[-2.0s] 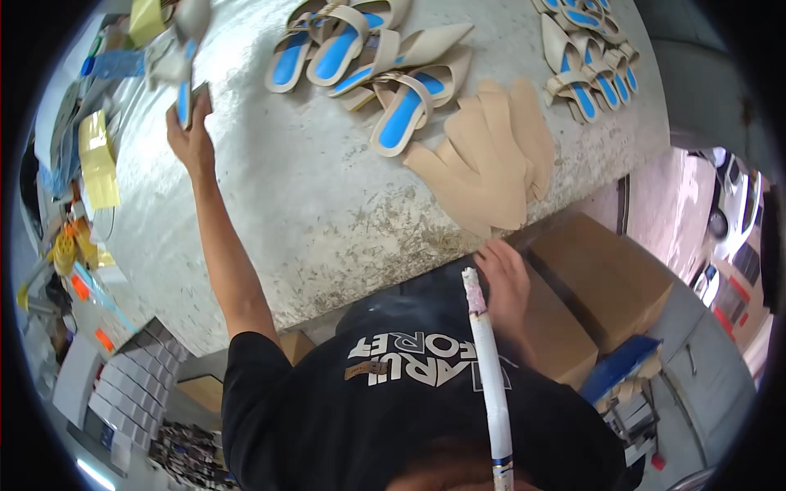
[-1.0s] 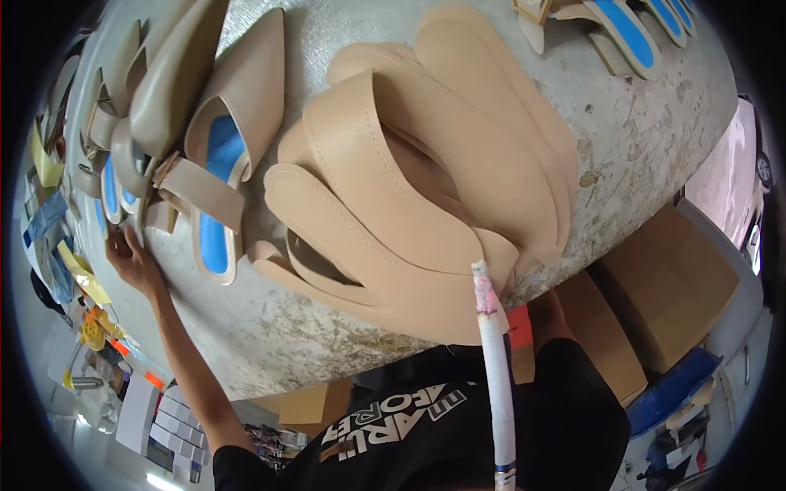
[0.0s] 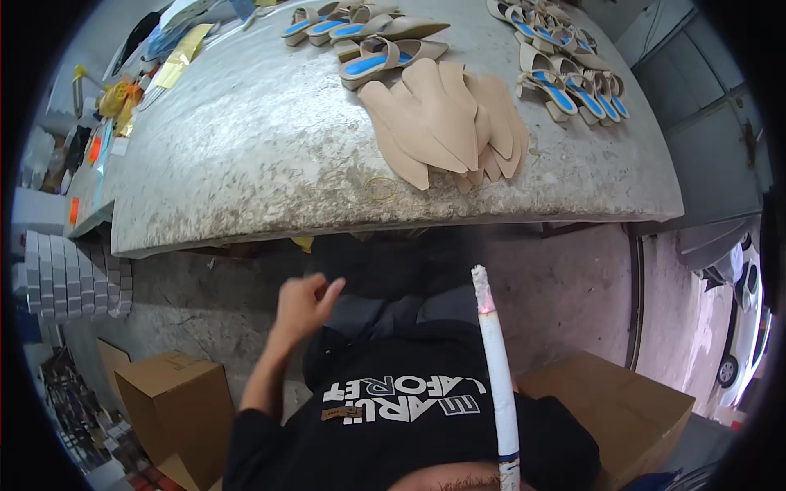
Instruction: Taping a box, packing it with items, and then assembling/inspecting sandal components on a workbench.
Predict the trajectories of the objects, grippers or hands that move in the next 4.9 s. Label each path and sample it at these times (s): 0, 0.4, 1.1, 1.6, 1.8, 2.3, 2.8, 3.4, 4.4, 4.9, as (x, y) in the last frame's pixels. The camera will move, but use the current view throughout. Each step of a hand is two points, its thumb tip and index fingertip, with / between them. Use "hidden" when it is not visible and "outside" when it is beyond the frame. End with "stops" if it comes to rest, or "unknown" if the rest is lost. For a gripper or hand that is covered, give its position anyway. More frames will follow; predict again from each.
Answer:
bunch of beige insoles: (420, 123) (420, 123) (420, 123) (418, 121) (405, 100) (395, 89) (396, 71) (362, 30) (347, 18) (332, 17)
bunch of beige insoles: (497, 125) (497, 125) (497, 125) (497, 125) (497, 125) (477, 130) (480, 126) (471, 102) (482, 114) (503, 116)
left hand: (339, 283)/(319, 298) (337, 343)/(342, 359) (295, 307)/(295, 319) (402, 245)/(379, 183) (434, 148)/(391, 83) (386, 108)/(393, 77) (359, 77)/(360, 62) outside outside outside
right hand: (469, 296)/(476, 290) (463, 302)/(471, 296) (496, 263)/(499, 264) (469, 73)/(463, 90) (445, 52)/(413, 80) (484, 134)/(527, 140) (484, 137)/(512, 126) (460, 148)/(503, 135) (463, 154)/(502, 143) (490, 142)/(502, 132)

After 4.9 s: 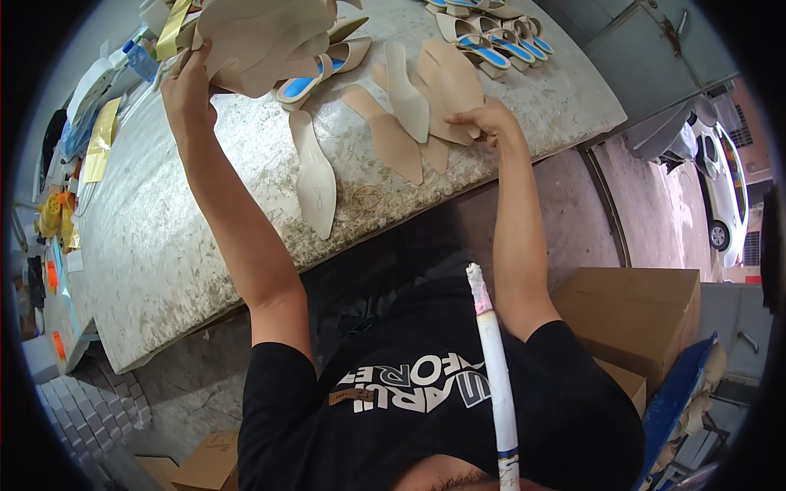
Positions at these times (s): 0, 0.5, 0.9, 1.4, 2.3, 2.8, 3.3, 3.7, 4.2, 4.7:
bunch of beige insoles: (258, 43) (144, 128) (204, 170) stops
bunch of beige insoles: (450, 88) (441, 77) (459, 101) (453, 87) (378, 119) (380, 114) (83, 305) (107, 297) (114, 89) (92, 234)
beige insole: (314, 176) (314, 176) (314, 176) (314, 176) (290, 157) (154, 271) (140, 280) (128, 288) (174, 194) hidden
left hand: (208, 38)/(201, 41) (142, 155)/(134, 143) (268, 182)/(252, 153) (450, 134)/(445, 123) (292, 199)/(282, 195) (163, 285)/(158, 267) (143, 271)/(145, 256) (137, 285)/(130, 288) (182, 196)/(171, 204) (159, 243)/(185, 230)
right hand: (445, 116)/(451, 103) (435, 116)/(446, 108) (474, 114)/(470, 107) (450, 115)/(457, 111) (401, 137)/(415, 130) (408, 122)/(416, 107) (143, 280)/(145, 258) (132, 234)/(143, 218) outside (143, 171)/(154, 163)

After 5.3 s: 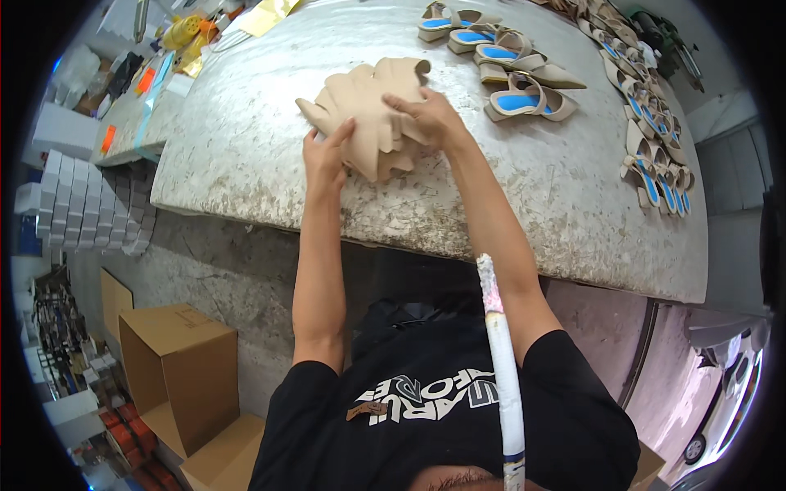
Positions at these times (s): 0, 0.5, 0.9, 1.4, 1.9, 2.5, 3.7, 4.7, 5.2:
beige sandal: (529, 103) (529, 103) (529, 103) (529, 103) (529, 103) (459, 225) (473, 214) (466, 185) (469, 210)
bunch of beige insoles: (391, 153) (594, 197) (587, 210) stops
beige insole: hidden hidden (592, 207) (640, 288) (577, 302) (553, 319) (516, 280) (481, 295) (507, 270)
left hand: (357, 122)/(334, 120) (586, 221)/(557, 171) (548, 187)/(553, 164) (568, 204)/(578, 182) (562, 160)/(554, 126) (423, 206)/(454, 170) (455, 231)/(466, 207) (470, 215)/(497, 208) (455, 230)/(458, 210)
right hand: (386, 99)/(400, 99) (612, 223)/(615, 213) (577, 197)/(602, 191) (654, 271)/(653, 265) (571, 304)/(583, 281) (562, 314)/(569, 283) (524, 293)/(528, 266) (498, 304)/(505, 272) (514, 283)/(521, 259)

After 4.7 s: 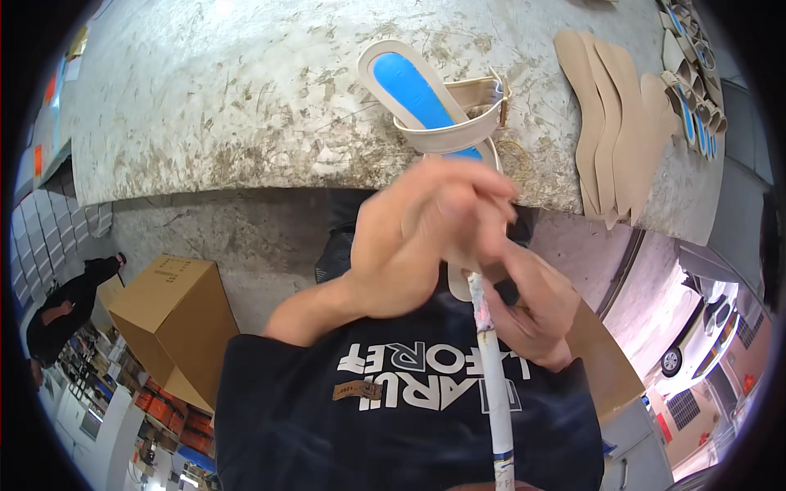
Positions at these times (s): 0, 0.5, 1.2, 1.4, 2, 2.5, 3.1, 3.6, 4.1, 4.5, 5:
beige sandal: (436, 117) (443, 136) (429, 107) (432, 108) (439, 119) (448, 137) (461, 105) (456, 107) (472, 99) (443, 59) (420, 81)
beige insole: (464, 270) (503, 218) (423, 98) (420, 94) (419, 97) (439, 123) (463, 67) (464, 69) hidden hidden hidden
left hand: (445, 210)/(501, 158) (419, 166)/(424, 135) (321, 22)/(386, 16) (374, 37)/(393, 22) (406, 48)/(416, 24) (399, 38)/(418, 38) (372, 125)/(389, 117) (426, 63)/(461, 60) (428, 78)/(484, 71) outside outside
right hand: (488, 279)/(501, 241) (512, 237)/(524, 205) (456, 145)/(462, 117) (456, 146)/(461, 117) (438, 169)/(436, 136) (407, 218)/(440, 139) (463, 206)/(468, 165) (456, 188)/(477, 130) (402, 153)/(429, 78) (369, 111)/(435, 34) (368, 134)/(435, 82)

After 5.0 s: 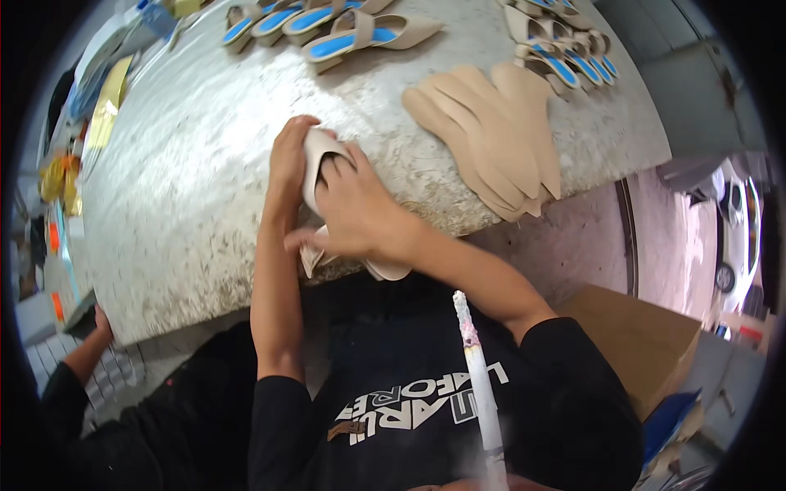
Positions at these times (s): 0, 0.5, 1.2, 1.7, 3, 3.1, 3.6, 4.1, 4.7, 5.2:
beige sandal: (334, 190) (191, 197) stops
beige sandal: (368, 37) (368, 37) (368, 37) (363, 35) (347, 220) (347, 220) (352, 224) (353, 212) (351, 215) (346, 230)
beige insole: hidden (460, 153) (634, 249) (541, 274) (442, 257) (445, 262) (427, 248) (342, 204) (338, 205) (398, 278)
left hand: (301, 116)/(317, 120) (171, 103)/(166, 90) (499, 318)/(498, 262) (355, 58)/(316, 24) (318, 233)/(314, 207) (363, 269)/(353, 244) (355, 244)/(345, 220) (254, 178)/(303, 155) (311, 175)/(320, 163) (303, 172)/(321, 160)
right hand: (299, 246)/(333, 190) (453, 108)/(472, 96) (628, 243)/(627, 222) (538, 295)/(518, 270) (455, 279)/(454, 239) (455, 298)/(455, 253) (438, 258)/(435, 234) (369, 227)/(371, 213) (372, 234)/(363, 211) (366, 302)/(362, 228)

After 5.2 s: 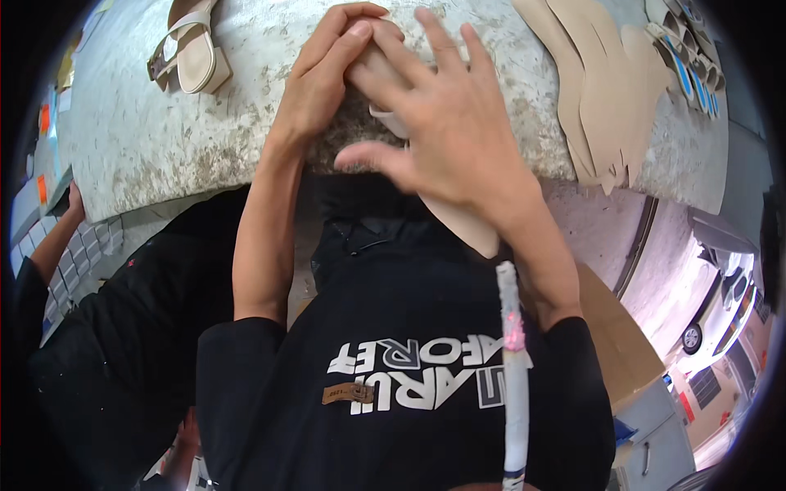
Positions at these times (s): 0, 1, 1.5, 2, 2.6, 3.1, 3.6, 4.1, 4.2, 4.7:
beige sandal: (190, 43) (190, 43) (190, 43) (190, 43) (190, 43) (158, 10) (156, 30) stops
beige sandal: (399, 117) (401, 91) (376, 80) (398, 64) (366, 16) outside stops
beige insole: (448, 203) (385, 59) hidden hidden hidden hidden hidden hidden hidden hidden
beige insole: hidden hidden hidden hidden hidden hidden (631, 87) (679, 212) (674, 240) (623, 225)
left hand: (355, 25)/(382, 19) (352, 47)/(390, 23) (348, 55)/(399, 31) outside (247, 39)/(215, 21) (193, 43)/(182, 20) (549, 7)/outside (570, 86)/(573, 41) (607, 110)/(612, 60) unknown
right hand: (397, 222)/(421, 121) (402, 172)/(410, 134) (331, 157)/(364, 63) (309, 81)/(381, 32) (371, 103)/(369, 46) (442, 18)/outside (626, 82)/(628, 99) (690, 215)/(692, 184) (683, 232)/(698, 214) (627, 229)/(630, 180)

